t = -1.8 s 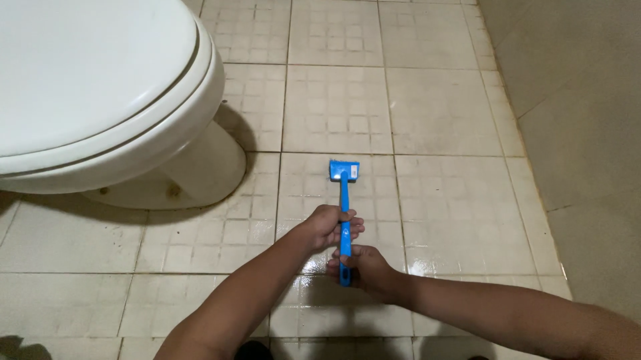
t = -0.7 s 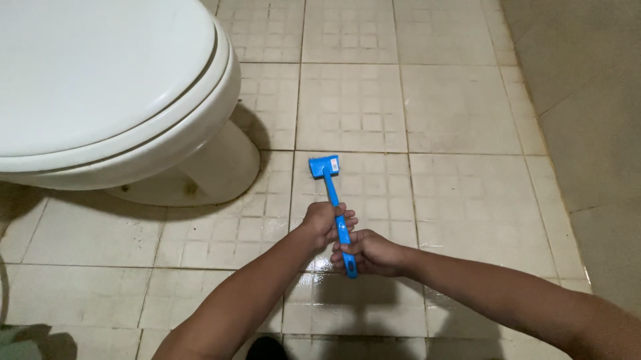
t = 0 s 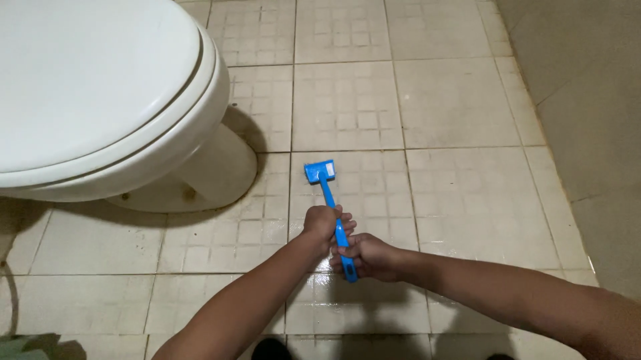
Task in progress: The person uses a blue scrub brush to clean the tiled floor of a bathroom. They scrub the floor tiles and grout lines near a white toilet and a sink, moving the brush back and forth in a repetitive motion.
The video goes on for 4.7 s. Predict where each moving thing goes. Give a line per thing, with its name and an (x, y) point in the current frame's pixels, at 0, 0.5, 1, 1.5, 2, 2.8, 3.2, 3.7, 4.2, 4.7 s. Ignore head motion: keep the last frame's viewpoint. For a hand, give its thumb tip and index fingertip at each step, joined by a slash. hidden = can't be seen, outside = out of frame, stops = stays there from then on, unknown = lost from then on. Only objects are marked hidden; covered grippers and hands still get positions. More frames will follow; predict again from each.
blue scrub brush: (334, 213) (349, 214) (359, 218) (325, 212) (361, 224) (320, 217) (323, 216) (360, 219) (328, 217) (321, 222)
left hand: (338, 207)/(343, 211) (355, 208)/(361, 217) (364, 217)/(366, 222) (331, 205)/(335, 214) (365, 224)/(368, 226) (324, 216)/(328, 217) (327, 212)/(332, 216) (366, 215)/(369, 222) (332, 210)/(339, 219) (325, 214)/(335, 224)
right hand: (339, 250)/(333, 253) (346, 248)/(342, 249) (343, 255)/(338, 255) (339, 246)/(333, 252) (341, 262)/(337, 264) (331, 255)/(329, 261) (332, 254)/(330, 259) (346, 258)/(342, 261) (335, 253)/(332, 257) (327, 257)/(324, 264)

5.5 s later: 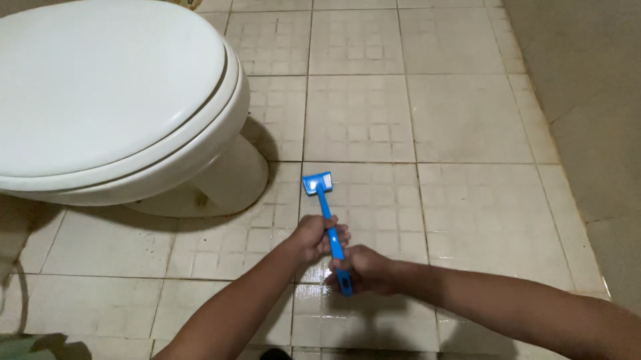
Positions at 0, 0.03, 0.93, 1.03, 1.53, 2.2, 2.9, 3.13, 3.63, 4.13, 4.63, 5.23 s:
blue scrub brush: (330, 225) (331, 232) (336, 244) (332, 224) (335, 241) (337, 219) (329, 212) (335, 242) (332, 221) (330, 195) (342, 258) (380, 254)
left hand: (333, 221)/(340, 224) (333, 226)/(341, 230) (338, 237)/(345, 238) (333, 216)/(340, 221) (340, 231)/(346, 237) (339, 212)/(344, 214) (332, 206)/(337, 210) (338, 233)/(343, 237) (335, 213)/(339, 217) (334, 186)/(338, 191) (346, 248)/(349, 253) (389, 245)/(389, 252)
right hand: (333, 263)/(330, 271) (334, 269)/(331, 277) (341, 278)/(343, 287) (334, 259)/(333, 268) (343, 278)/(339, 285) (346, 254)/(343, 261) (332, 248)/(330, 256) (339, 283)/(336, 296) (335, 257)/(332, 263) (333, 228)/(330, 233) (344, 299)/(338, 302) (374, 293)/(368, 296)

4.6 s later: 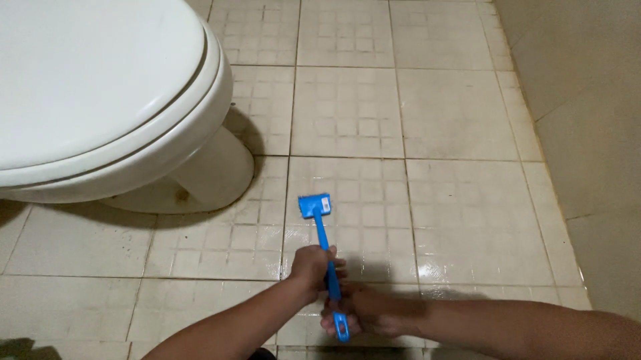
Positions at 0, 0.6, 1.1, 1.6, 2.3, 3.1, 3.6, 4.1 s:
blue scrub brush: (327, 257) (367, 253) (349, 241) (371, 247) (339, 248) (328, 239) (338, 227) (339, 238)
left hand: (333, 247)/(335, 252) (375, 244)/(375, 251) (353, 230)/(358, 240) (380, 239)/(380, 246) (344, 239)/(346, 247) (331, 230)/(334, 239) (344, 225)/(348, 234) (344, 235)/(347, 242)
right hand: (330, 299)/(324, 303) (360, 293)/(354, 296) (355, 278)/(350, 286) (359, 286)/(354, 290) (341, 291)/(337, 297) (337, 278)/(333, 287) (341, 268)/(333, 269) (339, 284)/(334, 284)

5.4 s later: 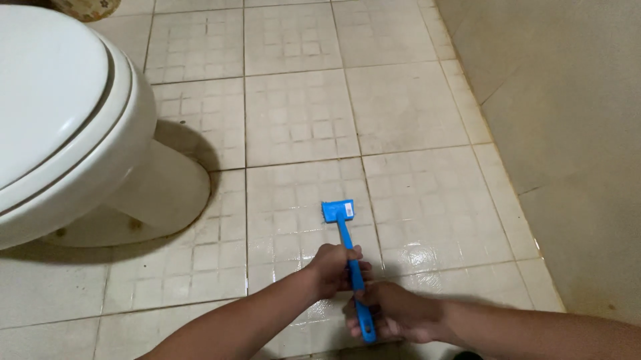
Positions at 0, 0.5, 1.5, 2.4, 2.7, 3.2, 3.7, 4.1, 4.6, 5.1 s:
blue scrub brush: (352, 260) (351, 234) (345, 244) (340, 211) (347, 244) (337, 215) (335, 219) (338, 219) (338, 224) (321, 217)
left hand: (357, 248)/(362, 257) (351, 222)/(358, 226) (349, 233)/(352, 242) (343, 202)/(347, 210) (349, 236)/(354, 241) (341, 203)/(344, 212) (339, 206)/(343, 216) (342, 208)/(348, 220) (342, 213)/(346, 218) (321, 204)/(331, 216)
right hand: (360, 291)/(349, 309) (356, 260)/(350, 274) (350, 275)/(343, 290) (344, 240)/(338, 253) (349, 275)/(343, 290) (343, 241)/(336, 254) (338, 249)/(334, 257) (343, 246)/(339, 258) (334, 252)/(328, 262) (334, 242)/(331, 255)

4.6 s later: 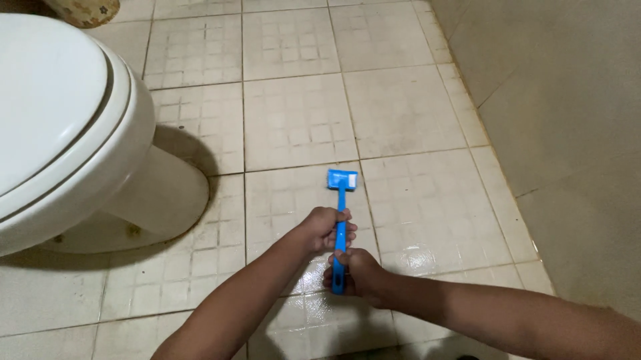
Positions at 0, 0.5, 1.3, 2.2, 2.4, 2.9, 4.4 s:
blue scrub brush: (340, 224) (324, 216) (331, 217) (319, 213) (338, 216) (323, 209) (334, 210)
left hand: (345, 212)/(349, 218) (323, 204)/(334, 215) (333, 214)/(336, 216) (315, 207)/(322, 208) (339, 207)/(344, 213) (320, 203)/(325, 204) (332, 204)/(339, 208)
right hand: (337, 252)/(331, 262) (337, 242)/(333, 255) (340, 248)/(335, 250) (333, 244)/(325, 244) (336, 249)/(332, 247) (340, 237)/(333, 240) (345, 246)/(335, 245)

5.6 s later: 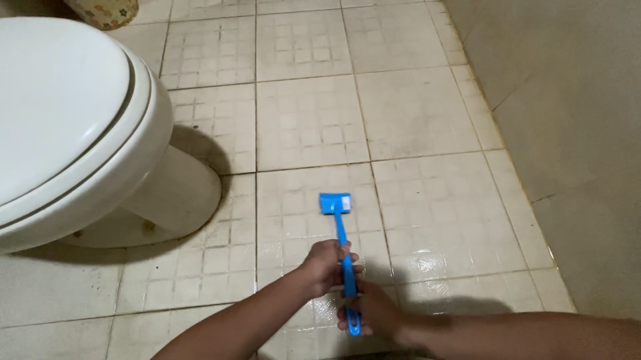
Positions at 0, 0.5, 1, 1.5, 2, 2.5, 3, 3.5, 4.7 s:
blue scrub brush: (346, 254) (328, 247) (366, 253) (323, 250) (363, 253) (309, 278) (299, 229) (298, 251) (306, 239)
left hand: (347, 243)/(351, 250) (326, 239)/(331, 244) (369, 245)/(372, 250) (319, 238)/(328, 246) (368, 247)/(370, 253) (305, 267)/(314, 272) (295, 223)/(303, 226) (295, 243)/(303, 248) (304, 232)/(309, 234)
right hand: (348, 300)/(340, 289) (339, 290)/(333, 290) (356, 292)/(350, 289) (329, 288)/(323, 288) (350, 298)/(345, 291) (317, 325)/(309, 320) (304, 264)/(301, 267) (303, 283)/(301, 293) (317, 282)/(312, 284)

